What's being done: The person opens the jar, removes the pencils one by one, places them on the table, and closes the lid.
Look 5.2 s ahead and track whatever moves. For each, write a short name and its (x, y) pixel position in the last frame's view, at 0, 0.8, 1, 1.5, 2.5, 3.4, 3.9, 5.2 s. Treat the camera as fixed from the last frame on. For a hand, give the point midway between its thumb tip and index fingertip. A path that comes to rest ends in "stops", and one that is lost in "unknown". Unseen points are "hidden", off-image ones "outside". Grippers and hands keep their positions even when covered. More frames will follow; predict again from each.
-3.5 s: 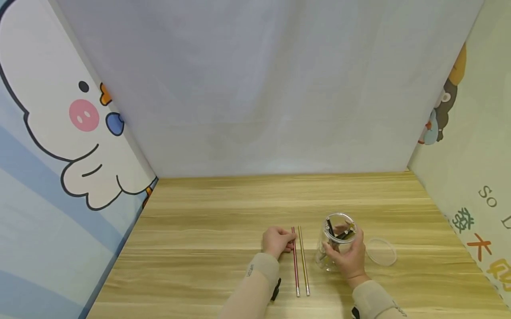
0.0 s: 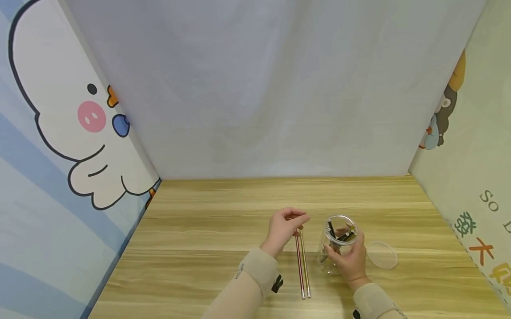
blue striped pencil: hidden hidden hidden (335, 232) (331, 229) (331, 223) (327, 212) (307, 198)
left hand: (302, 211) (321, 213) (323, 214) (328, 216) (325, 206) (325, 198) (317, 187) (296, 174)

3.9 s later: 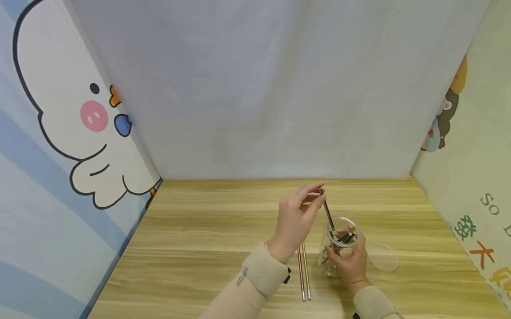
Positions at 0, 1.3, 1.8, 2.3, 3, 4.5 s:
blue striped pencil: (328, 214) (309, 200) (299, 214) (296, 229) (292, 253) (292, 266)
left hand: (319, 189) (297, 176) (290, 185) (288, 196) (288, 217) (289, 234)

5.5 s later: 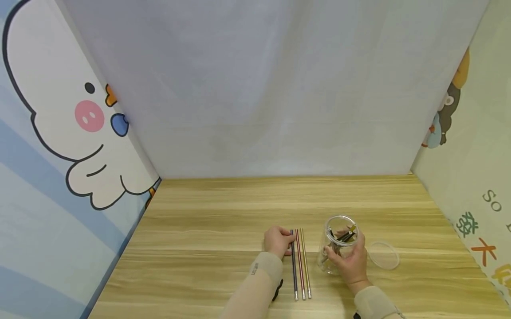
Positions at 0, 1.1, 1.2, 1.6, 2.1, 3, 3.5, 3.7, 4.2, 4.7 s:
left hand: (289, 232) (285, 223) (285, 222) (291, 214) (311, 213) (329, 224) (329, 232) (330, 233) (332, 233) (332, 229)

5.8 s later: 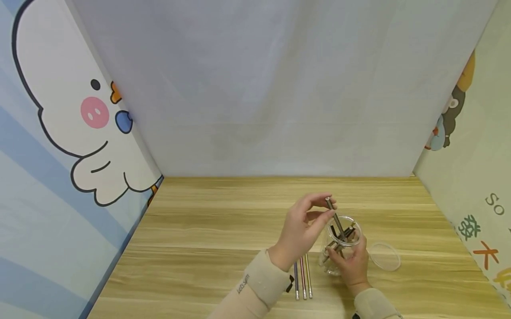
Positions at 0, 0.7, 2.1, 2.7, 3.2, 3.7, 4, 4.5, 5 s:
black striped pencil: (337, 222) (318, 209) (289, 228) (281, 241) (278, 250) (283, 259) (286, 262) stops
left hand: (326, 202) (302, 184) (284, 199) (274, 208) (273, 218) (278, 226) (283, 230) (285, 233) (285, 234)

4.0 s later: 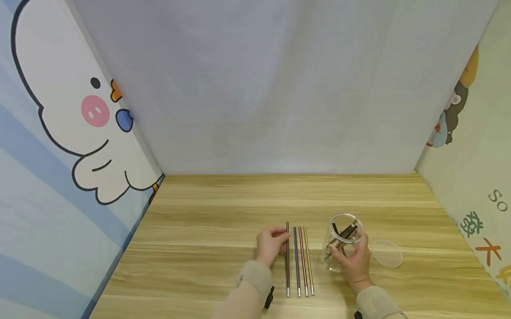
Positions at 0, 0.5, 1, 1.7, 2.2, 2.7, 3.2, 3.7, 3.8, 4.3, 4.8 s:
left hand: (284, 228) (286, 230) (287, 232) (287, 234) (287, 233) (287, 234) (287, 235) (285, 233) (283, 232) (280, 222) (283, 216)

